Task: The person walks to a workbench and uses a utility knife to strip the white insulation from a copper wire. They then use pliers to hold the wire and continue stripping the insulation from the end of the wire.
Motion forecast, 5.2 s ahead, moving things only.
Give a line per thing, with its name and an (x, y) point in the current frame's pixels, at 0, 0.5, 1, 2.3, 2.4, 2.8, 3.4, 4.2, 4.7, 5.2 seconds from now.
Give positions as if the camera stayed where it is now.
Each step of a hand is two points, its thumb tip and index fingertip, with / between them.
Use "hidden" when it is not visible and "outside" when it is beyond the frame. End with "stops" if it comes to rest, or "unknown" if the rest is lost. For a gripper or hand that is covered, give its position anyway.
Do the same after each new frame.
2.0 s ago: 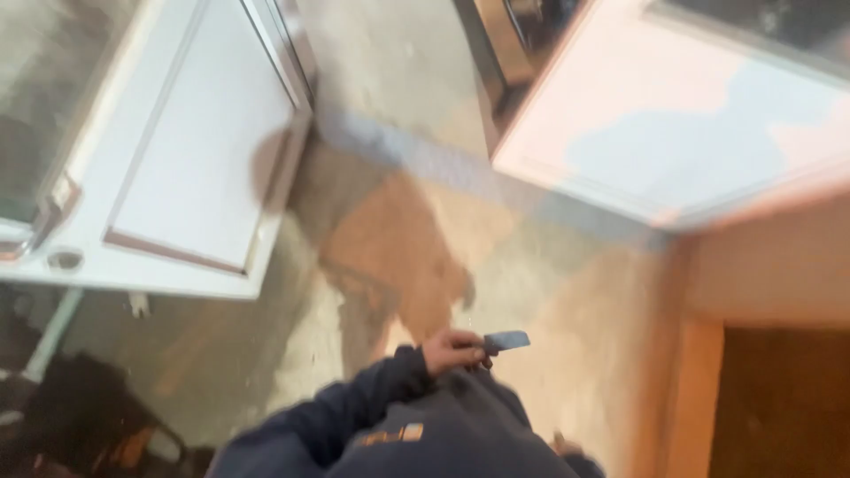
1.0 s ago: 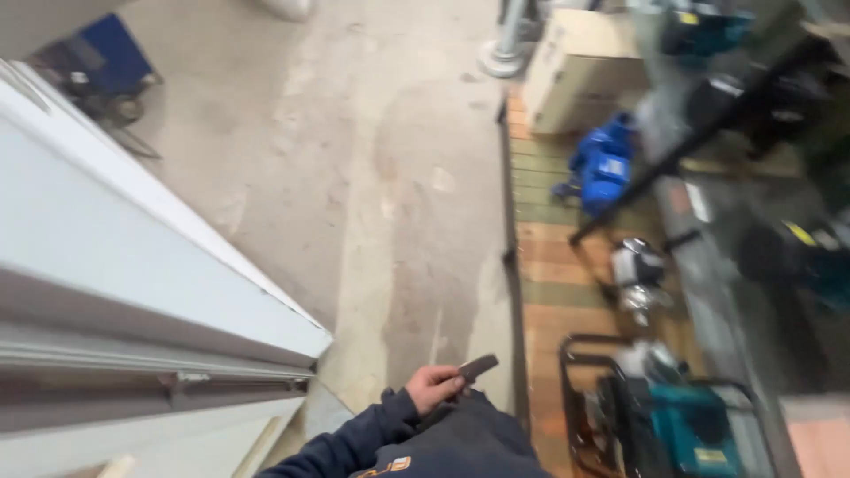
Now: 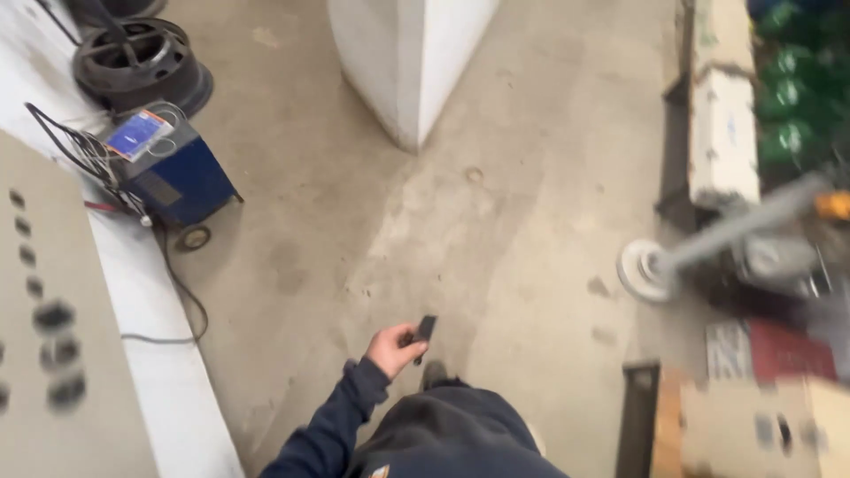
flat steel knife blade: (424, 335) (296, 148) outside outside outside outside outside outside outside outside
left hand: (430, 354)/(429, 348) (296, 149)/(301, 155) outside outside outside outside outside outside outside outside
right hand: (553, 447)/(554, 438) (379, 88)/(380, 88) (369, 62)/(371, 69) outside outside outside outside outside outside outside

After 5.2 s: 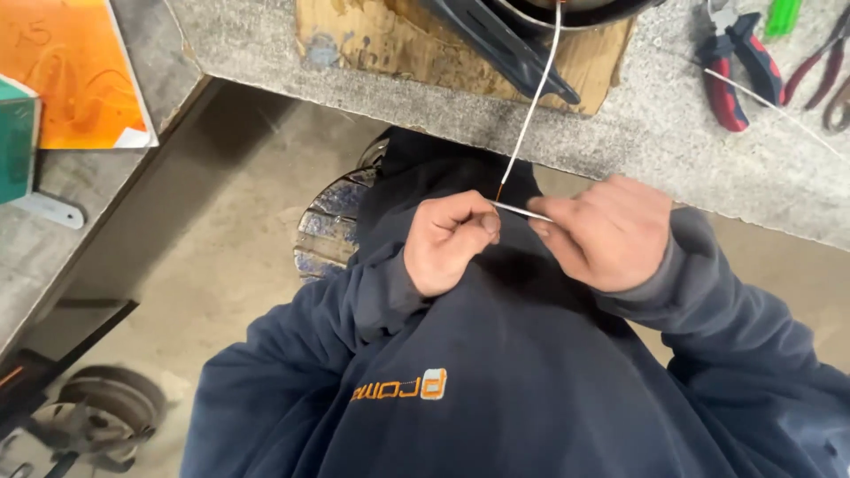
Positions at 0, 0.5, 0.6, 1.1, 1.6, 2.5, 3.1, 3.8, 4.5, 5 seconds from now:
flat steel knife blade: (525, 212) (512, 220) (521, 207) (511, 200) (500, 201) (532, 198) (545, 196) (525, 208) (526, 282) (462, 192)
white-sleeved copper wire: (530, 113) (541, 115) (540, 120) (524, 130) (514, 132) (521, 134) (527, 120) (498, 126) (501, 135) (496, 133)
left hand: (492, 227)/(494, 236) (493, 224)/(498, 232) (495, 223)/(499, 235) (491, 229)/(491, 245) (487, 233)/(480, 240) (489, 213)/(478, 217) (506, 200)/(504, 195) (487, 197)/(480, 189) (458, 215)/(456, 215) (440, 205)/(432, 202)
right hand: (545, 222)/(545, 208) (533, 216)/(532, 205) (532, 216)/(529, 205) (520, 215)/(519, 200) (504, 219)/(512, 206) (494, 221)/(501, 212) (509, 217)/(513, 217) (493, 226)/(500, 223) (503, 268)/(532, 237) (474, 206)/(477, 193)

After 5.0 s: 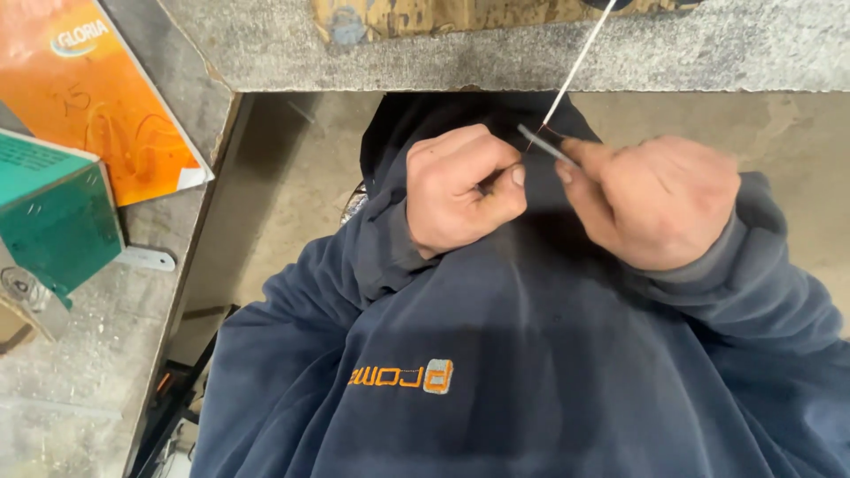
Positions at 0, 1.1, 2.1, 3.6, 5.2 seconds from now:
flat steel knife blade: (549, 147) (562, 163) (531, 181) (575, 132) hidden
white-sleeved copper wire: (579, 60) (593, 64) (582, 73) (603, 69) (606, 30)
left hand: (522, 169)/(512, 167) (547, 180)/(540, 180) (532, 178)/(519, 193) (543, 171)/(535, 169) (580, 192)/(573, 189)
right hand: (566, 161)/(571, 145) (564, 175)/(590, 164) (565, 180)/(576, 163) (612, 160)/(611, 138) unknown

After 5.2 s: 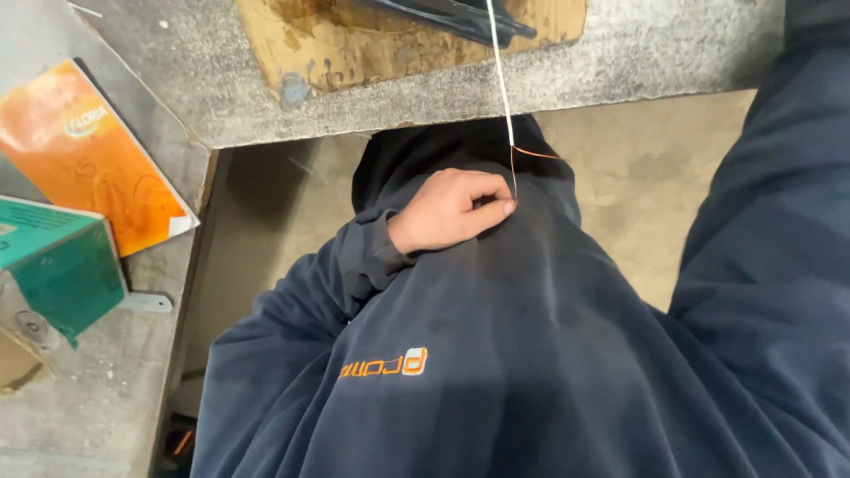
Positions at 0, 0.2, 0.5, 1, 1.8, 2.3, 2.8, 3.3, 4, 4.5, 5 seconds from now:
flat steel knife blade: hidden hidden (545, 240) (548, 237) (531, 242) (593, 219) (583, 199) (503, 161) (496, 206) (497, 193) (480, 204)
white-sleeved copper wire: (501, 73) (506, 76) (515, 80) (513, 79) (504, 81) (494, 93) (520, 88) (534, 94) (530, 93) (522, 101) (504, 106)
red-handled needle-nose pliers: hidden hidden (506, 216) (506, 210) (494, 208) (477, 205) (482, 200) (466, 206) (460, 204) (458, 207) (444, 212)
left hand: (507, 206)/(503, 205) (506, 207)/(509, 194) (506, 239)/(535, 175) (492, 230)/(530, 178) (501, 223)/(536, 169) (486, 214)/(508, 194) (482, 217)/(470, 202) (458, 212)/(440, 199) (458, 219)/(438, 201) (469, 222)/(439, 202) (465, 226)/(433, 203)

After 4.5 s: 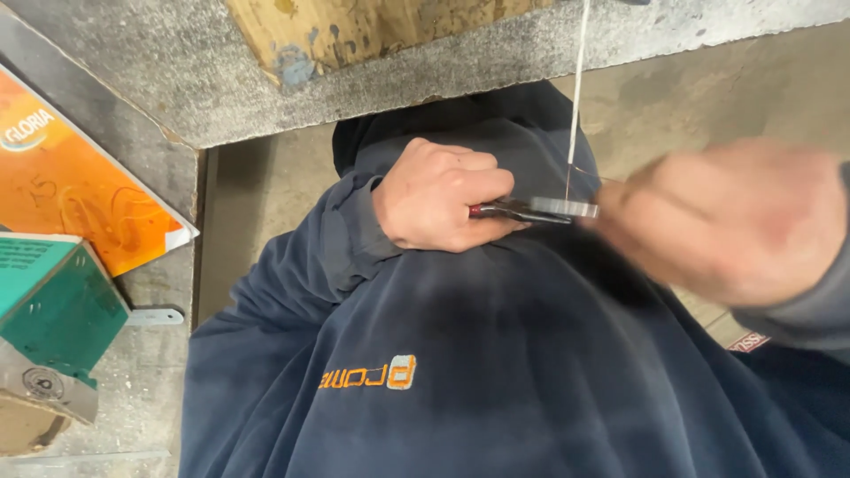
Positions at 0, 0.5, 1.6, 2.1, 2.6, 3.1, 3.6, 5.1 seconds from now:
flat steel knife blade: (567, 207) (551, 222) (585, 192) (576, 195) (573, 180) (575, 173) (567, 183) (494, 205)
white-sleeved copper wire: (579, 82) (564, 86) (562, 85) (568, 83) (567, 82) (568, 82) (567, 84) (536, 98)
red-handled needle-nose pliers: (505, 208) (489, 214) (490, 211) (495, 211) (492, 211) (495, 210) (492, 210) (473, 224)
left hand: (518, 224)/(484, 204) (512, 228)/(477, 206) (505, 227)/(476, 208) (514, 226)/(480, 206) (513, 228)/(473, 208) (508, 226)/(473, 205) (508, 226)/(471, 206) (493, 242)/(509, 209)
right hand: (605, 208)/(617, 188) (634, 216)/(605, 188) (616, 231)/(614, 188) (625, 212)/(637, 181) (636, 219)/(611, 176) (623, 216)/(634, 205) (629, 215)/(631, 202) (519, 200)/(517, 176)

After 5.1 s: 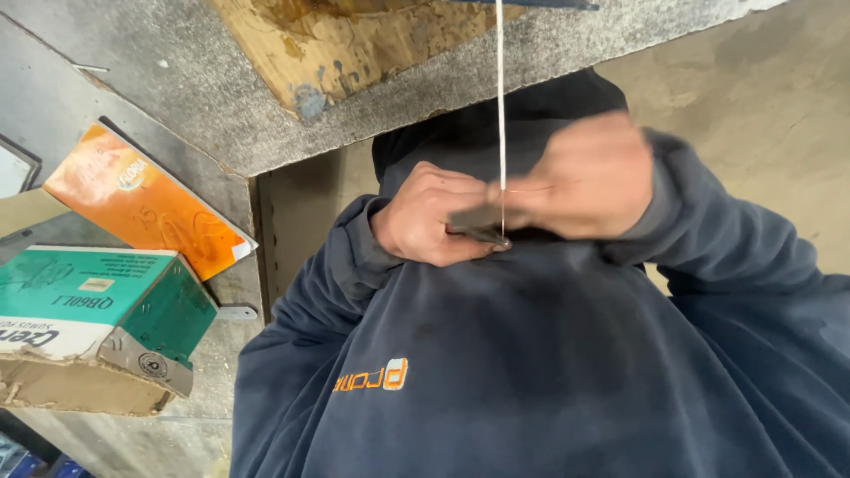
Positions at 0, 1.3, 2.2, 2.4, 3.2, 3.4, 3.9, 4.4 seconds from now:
flat steel knife blade: (478, 216) (535, 206) (502, 247) (505, 240) (539, 215) (509, 214) (521, 191) (534, 167)
white-sleeved copper wire: (502, 109) (495, 114) (495, 112) (496, 111) (497, 94) stops
left hand: (496, 249)/(507, 216) (490, 254)/(476, 235) (494, 265)/(494, 245) (494, 260)/(490, 240) (474, 252)/(427, 238) (467, 248)/(421, 235) (458, 251)/(424, 233) (457, 252)/(426, 234)
right hand: (507, 209)/(495, 187) (539, 218)/(523, 180) (535, 213)/(530, 215) (542, 211)/(525, 206) (589, 243)/(575, 198) (565, 247)/(546, 210) (585, 229)/(579, 194) (562, 224)/(561, 185)

